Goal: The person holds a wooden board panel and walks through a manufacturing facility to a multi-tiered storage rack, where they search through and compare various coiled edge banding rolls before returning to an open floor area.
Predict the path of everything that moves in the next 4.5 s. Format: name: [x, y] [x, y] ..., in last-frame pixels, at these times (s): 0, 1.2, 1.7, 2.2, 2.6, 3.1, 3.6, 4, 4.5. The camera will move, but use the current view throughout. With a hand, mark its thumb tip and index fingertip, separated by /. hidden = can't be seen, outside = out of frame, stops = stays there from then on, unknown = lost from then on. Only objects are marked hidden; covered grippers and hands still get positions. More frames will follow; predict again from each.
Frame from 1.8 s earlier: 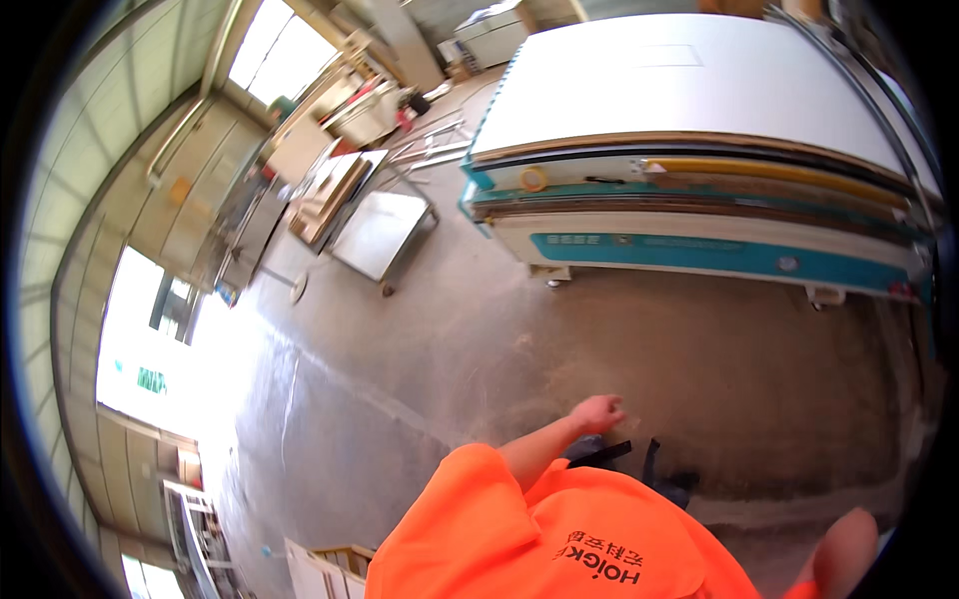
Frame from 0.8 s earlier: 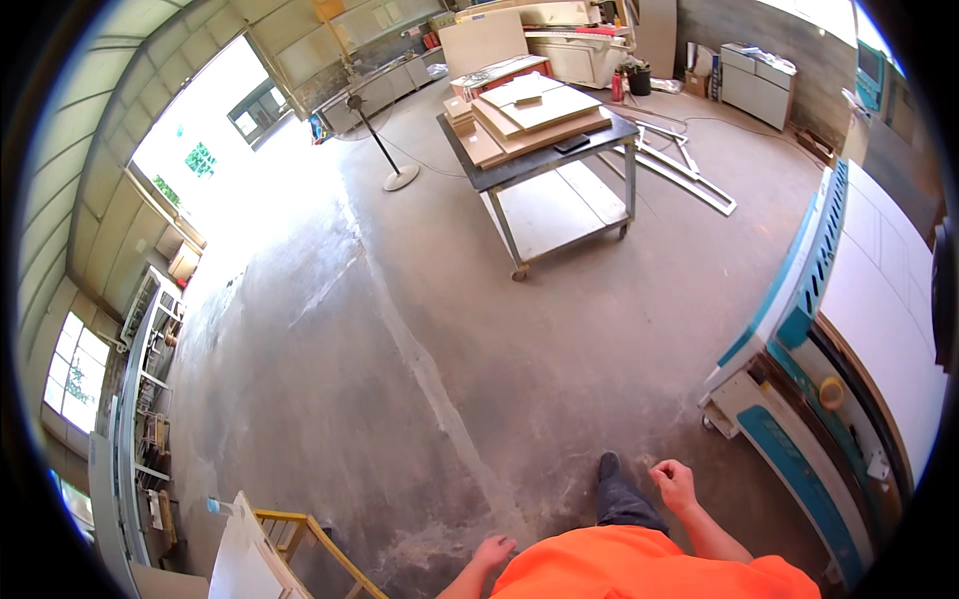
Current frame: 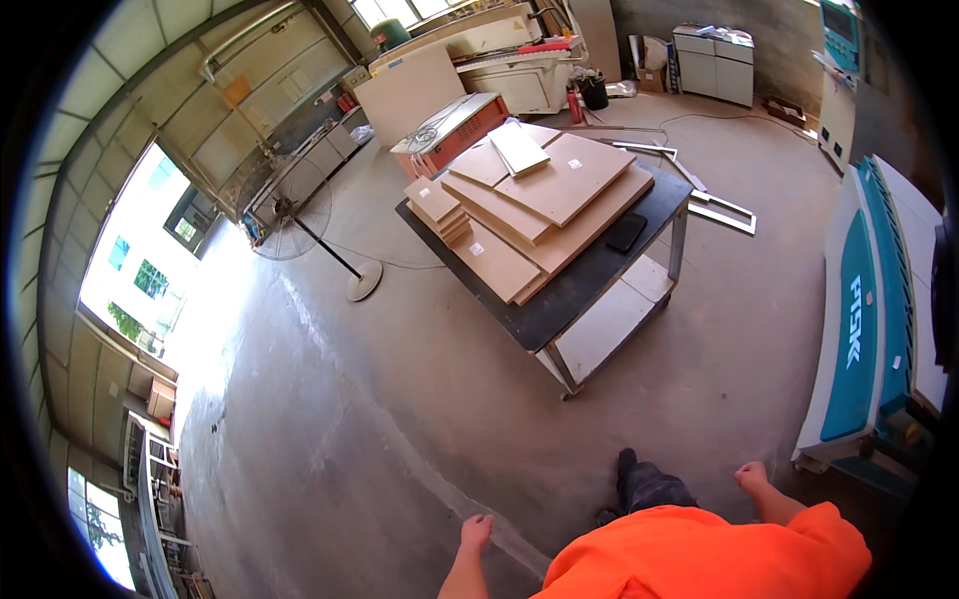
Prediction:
light wooden panel with white label: [487, 258] [487, 258] [640, 411] [801, 597] hidden hidden hidden hidden hidden
left hand: [485, 522]/[486, 527] [508, 217]/[512, 222] [589, 255]/[593, 256] [748, 530]/[745, 530] outside [843, 551]/[839, 547] unknown
right hand: [731, 477]/[732, 480] [535, 468]/[540, 474] [590, 466]/[594, 468] [774, 590]/[774, 580] unknown

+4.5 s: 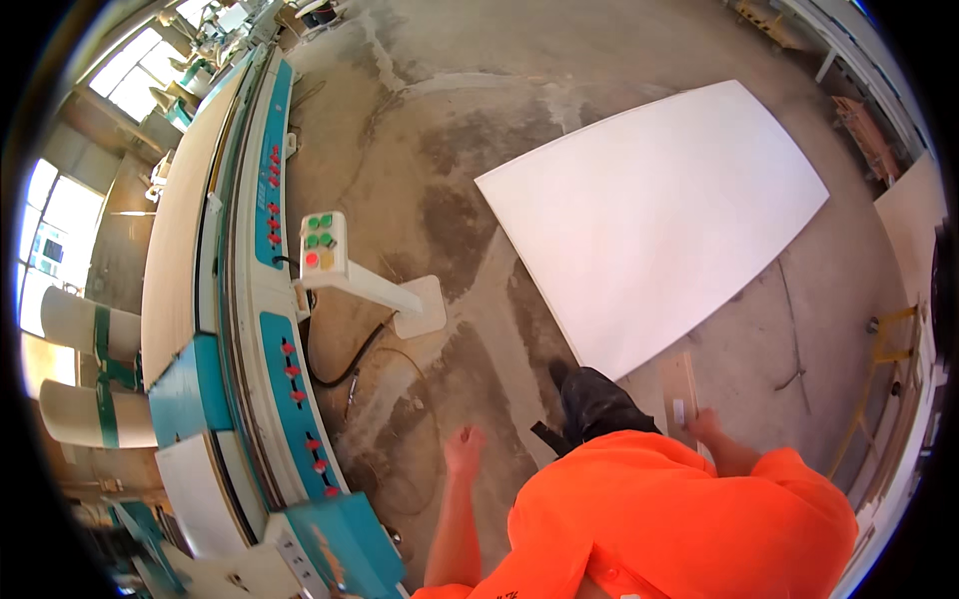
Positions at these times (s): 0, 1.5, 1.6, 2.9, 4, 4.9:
light wooden panel with white label: [680, 401] [539, 40] [538, 34] outside outside outside
left hand: [478, 434]/[480, 434] [425, 98]/[423, 101] [428, 93]/[426, 96] outside unknown
right hand: [687, 420]/[697, 411] [538, 35]/[542, 39] [539, 30]/[543, 34] outside outside outside

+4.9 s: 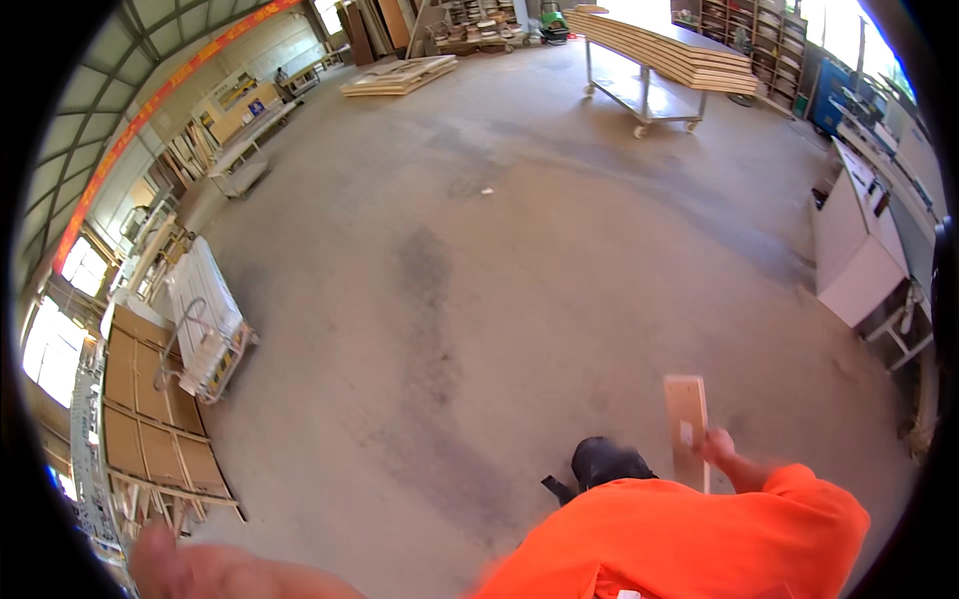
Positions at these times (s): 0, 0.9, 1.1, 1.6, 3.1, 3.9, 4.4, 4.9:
light wooden panel with white label: [688, 433] [522, 210] [527, 227] [479, 87] [492, 22] [512, 18] [518, 11] [514, 8]
right hand: [694, 448]/[703, 444] [525, 216]/[533, 216] [526, 231]/[535, 233] [480, 89]/[483, 94] [574, 83]/[569, 84] [578, 62]/[578, 62] [578, 48]/[578, 49] [568, 36]/[569, 37]

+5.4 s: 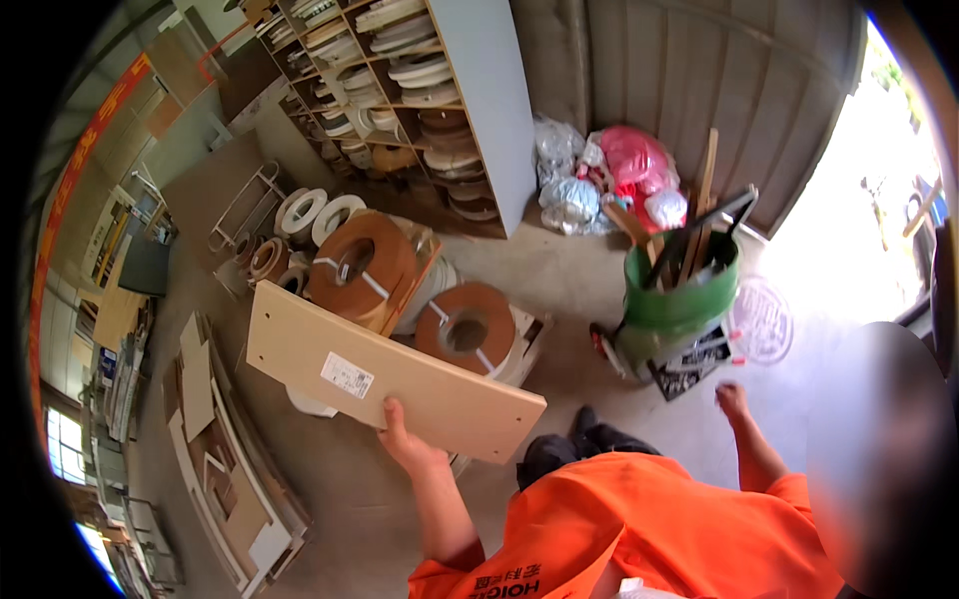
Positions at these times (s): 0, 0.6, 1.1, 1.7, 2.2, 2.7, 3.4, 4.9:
light wooden panel with white label: [387, 377] [411, 193] [418, 128] [409, 137] [377, 159] [357, 164] [378, 190] [414, 173]
left hand: [404, 385]/[407, 364] [422, 204]/[414, 206] [423, 135]/[420, 138] [417, 139]/[418, 147] [388, 153]/[391, 166] [365, 157]/[369, 169] [381, 181]/[388, 188] [411, 172]/[416, 173]
right hand: [743, 385]/[741, 387] [727, 193]/[731, 191] [741, 238]/[747, 242] [665, 194]/[664, 198] [594, 152]/[594, 158] [550, 151]/[552, 158] [469, 148]/[472, 150] [406, 154]/[397, 141]

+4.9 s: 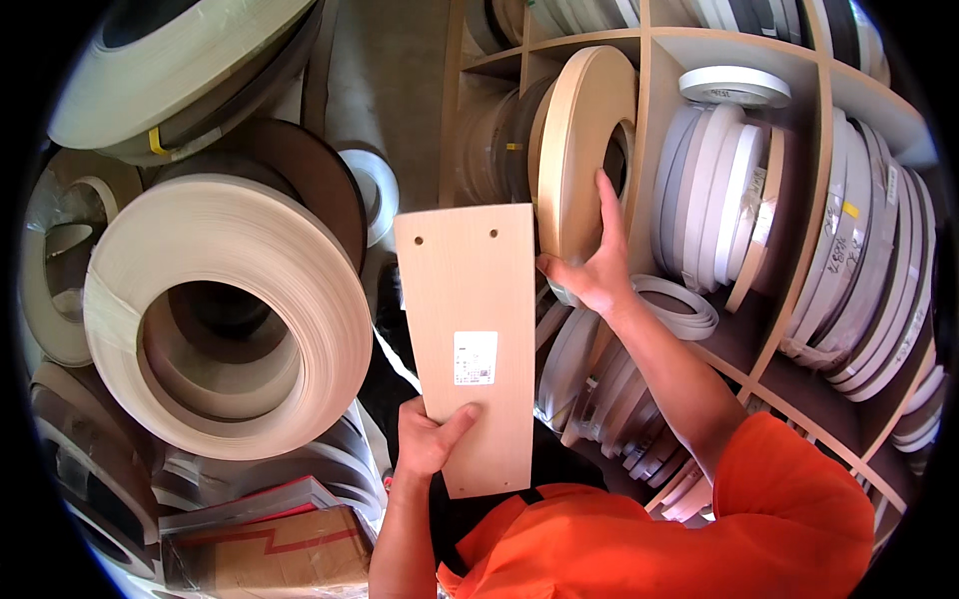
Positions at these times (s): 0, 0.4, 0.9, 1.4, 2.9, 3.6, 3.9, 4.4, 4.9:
light wooden panel with white label: [474, 350] [482, 311] [487, 298] [477, 360] [573, 391] [512, 373] [514, 371] [520, 380] [501, 356]
large tan edge banding roll: [586, 157] [587, 172] [584, 170] [578, 158] [620, 150] stops
left hand: [476, 406]/[474, 395] [488, 365]/[486, 354] [489, 355]/[487, 341] [483, 419]/[478, 399] [528, 445]/[530, 426] [504, 422]/[502, 410] [506, 419]/[503, 408] [507, 427]/[506, 412] [508, 422]/[498, 400]
right hand: [546, 259]/[600, 172] [552, 272]/[605, 178] [550, 273]/[603, 182] [526, 231]/[567, 179] [593, 265]/[590, 242] [565, 227]/[580, 195] [567, 228]/[578, 195] [568, 229]/[577, 198] [550, 293]/[548, 250]

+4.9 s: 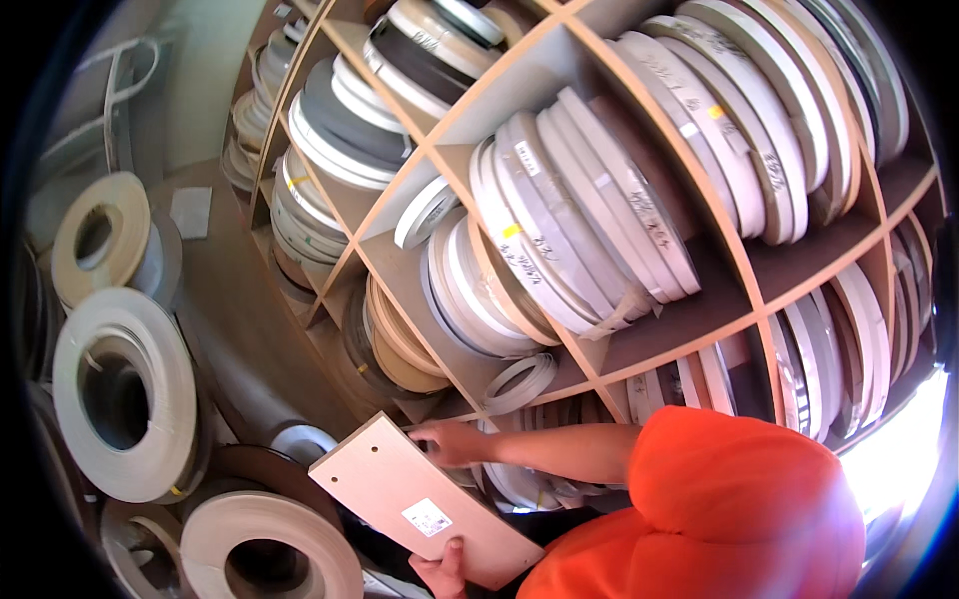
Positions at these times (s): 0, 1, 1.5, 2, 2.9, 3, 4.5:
light wooden panel with white label: [423, 506] [643, 335] [736, 53] [709, 31] [731, 42] [731, 44] [240, 22]
left hand: [455, 538]/[447, 530] [693, 442]/[603, 397] [786, 118]/[711, 87] [758, 89]/[692, 73] [785, 128]/[706, 75] [784, 128]/[705, 75] [176, 91]/[232, 80]
right hand: [427, 452]/[411, 428] [540, 483]/[529, 470] [556, 411]/[541, 384] [591, 412]/[587, 378] [571, 450]/[564, 425] [568, 452]/[562, 427] [559, 457]/[555, 441]

